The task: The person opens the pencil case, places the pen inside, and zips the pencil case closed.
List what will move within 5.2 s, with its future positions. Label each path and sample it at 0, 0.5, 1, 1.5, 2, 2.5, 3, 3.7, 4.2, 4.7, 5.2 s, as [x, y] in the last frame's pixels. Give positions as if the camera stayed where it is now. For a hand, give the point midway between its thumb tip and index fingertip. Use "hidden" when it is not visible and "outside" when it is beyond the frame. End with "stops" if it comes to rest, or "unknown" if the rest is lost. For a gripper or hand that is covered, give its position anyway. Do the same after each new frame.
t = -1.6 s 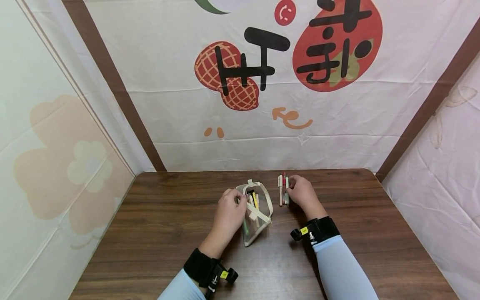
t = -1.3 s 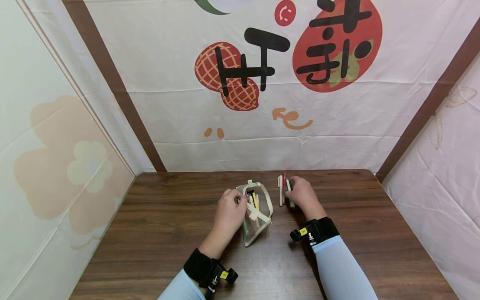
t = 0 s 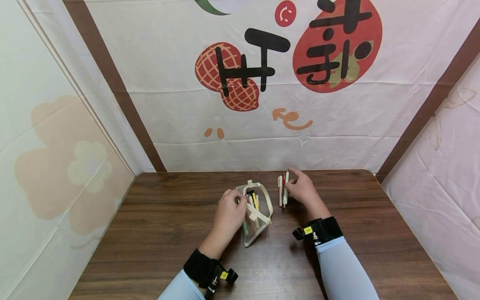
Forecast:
pale green pen: [286, 188] [271, 191] [257, 196] [251, 197] hidden hidden hidden hidden hidden hidden hidden
red pen: [283, 187] [283, 187] [283, 187] [283, 187] [283, 187] [284, 177] [284, 183] [288, 185] [289, 188] [278, 187] [261, 194]
right hand: [278, 175] [264, 178] [248, 189] [242, 194] [253, 189] [271, 184] [272, 186] [279, 186] [279, 180] [269, 178] [249, 190]

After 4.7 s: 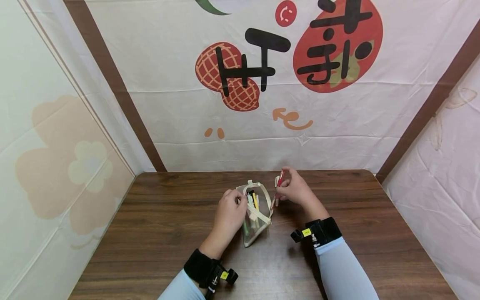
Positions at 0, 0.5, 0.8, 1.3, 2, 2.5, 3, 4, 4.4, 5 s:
red pen: [278, 187] [261, 194] [254, 198] [260, 204] [260, 205] [260, 205] [260, 205] [260, 205] hidden hidden
beige pen: [277, 193] [277, 193] [277, 193] [277, 193] [275, 190] [276, 191] [281, 190] [270, 190] [259, 196] [259, 200]
right hand: [269, 178] [249, 190] [246, 190] [250, 189] [266, 188] [267, 190] [269, 188] [261, 182] [248, 191] [250, 196]

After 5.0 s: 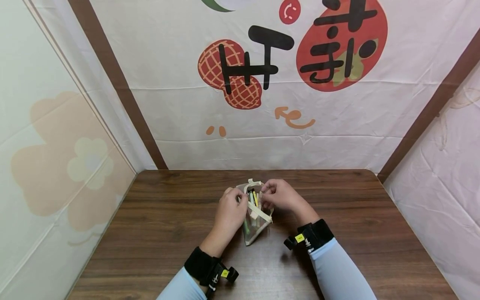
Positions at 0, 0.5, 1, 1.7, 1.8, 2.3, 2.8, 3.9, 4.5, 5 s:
mesh pencil case with cream trim: [257, 212] [257, 212] [256, 211] [261, 200] [262, 196] [261, 199] [259, 191] [256, 194] stops
red pen: hidden hidden hidden [269, 187] [271, 185] [259, 190] [264, 184] hidden hidden hidden
beige pen: [260, 198] [260, 200] [260, 198] [265, 188] [267, 187] hidden hidden hidden hidden hidden
left hand: [236, 197] [235, 197] [234, 196] [245, 201] [250, 206] [254, 212] [243, 198] stops
right hand: [252, 194] [261, 197] [261, 196] [263, 179] [264, 177] [259, 178] [263, 179] [246, 205] [247, 195] [247, 188]

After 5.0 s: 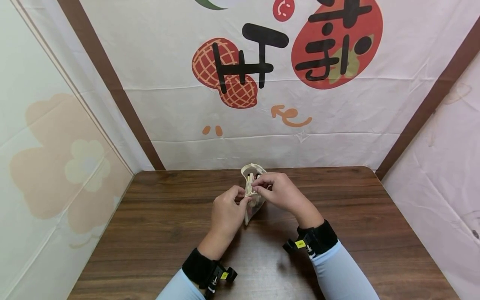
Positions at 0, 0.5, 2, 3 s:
left hand: [239, 195] [235, 194] [250, 219] [257, 225]
right hand: [244, 188] [242, 181] [252, 156] [256, 170]

